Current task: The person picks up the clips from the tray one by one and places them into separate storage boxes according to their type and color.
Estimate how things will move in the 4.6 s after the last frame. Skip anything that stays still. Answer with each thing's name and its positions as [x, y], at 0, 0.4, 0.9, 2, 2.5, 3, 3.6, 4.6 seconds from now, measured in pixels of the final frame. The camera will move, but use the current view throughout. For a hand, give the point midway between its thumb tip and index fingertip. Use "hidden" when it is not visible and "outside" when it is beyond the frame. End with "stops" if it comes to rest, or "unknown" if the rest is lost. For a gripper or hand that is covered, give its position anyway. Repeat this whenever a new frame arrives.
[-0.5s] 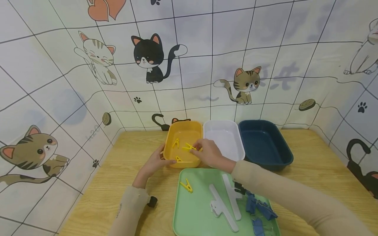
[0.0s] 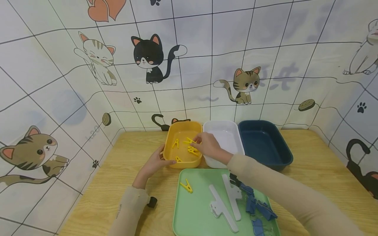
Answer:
yellow clothespin: [189, 141] [189, 137] [189, 133] [192, 141] stops
right hand: [194, 143] [194, 140] [194, 137] [195, 140] [195, 153] [193, 168] [190, 185] [192, 186]

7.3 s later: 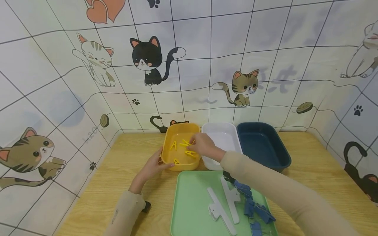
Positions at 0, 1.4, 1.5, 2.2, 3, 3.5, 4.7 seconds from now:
long white bag clip: [219, 210] [219, 210] [219, 210] [219, 210] [219, 210] [220, 209] [217, 201]
right hand: [191, 147] [193, 147] [195, 151] [205, 176] [214, 205] [219, 212] [217, 201]

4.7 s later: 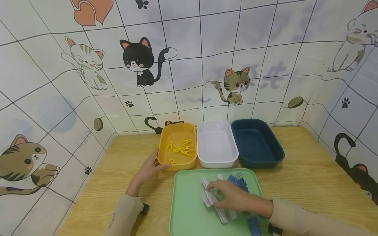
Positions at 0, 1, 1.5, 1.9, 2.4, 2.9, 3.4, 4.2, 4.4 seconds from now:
long white bag clip: [213, 199] [209, 180] [209, 169] [213, 157] [214, 149] [215, 142] [217, 138] [215, 142] [214, 146]
right hand: [212, 199] [209, 179] [213, 167] [217, 156] [218, 147] [219, 140] [220, 136] stops

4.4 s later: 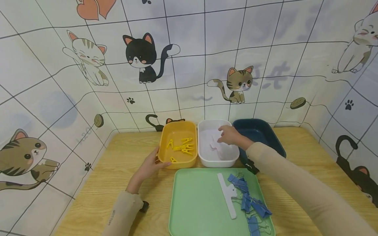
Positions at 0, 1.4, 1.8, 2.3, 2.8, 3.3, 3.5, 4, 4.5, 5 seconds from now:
long white bag clip: [229, 193] [229, 193] [229, 193] [229, 193] [229, 194] [229, 194] [229, 192] [227, 185] stops
right hand: [221, 135] [226, 157] [229, 168] [231, 182] [232, 192] [232, 194] [233, 192] [231, 185] [229, 182] [230, 181]

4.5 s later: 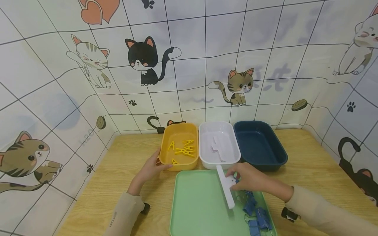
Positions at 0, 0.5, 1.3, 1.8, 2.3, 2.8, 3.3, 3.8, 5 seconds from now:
long white bag clip: [227, 184] [227, 183] [225, 164] [221, 156] [220, 149] [217, 143] [214, 143] [211, 144] [210, 148]
right hand: [230, 184] [231, 183] [229, 164] [226, 156] [225, 149] [222, 143] [218, 143] [216, 144] [216, 145]

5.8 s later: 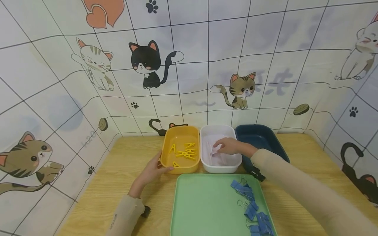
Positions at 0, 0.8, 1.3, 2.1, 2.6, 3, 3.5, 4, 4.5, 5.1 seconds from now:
blue binder clip: [248, 191] [248, 191] [248, 191] [248, 191] [248, 189] [252, 185] [257, 175] [262, 160] [264, 150] [266, 144]
right hand: [218, 151] [235, 161] [246, 177] [250, 192] [250, 192] [253, 188] [257, 176] [263, 161] [265, 150] [267, 144]

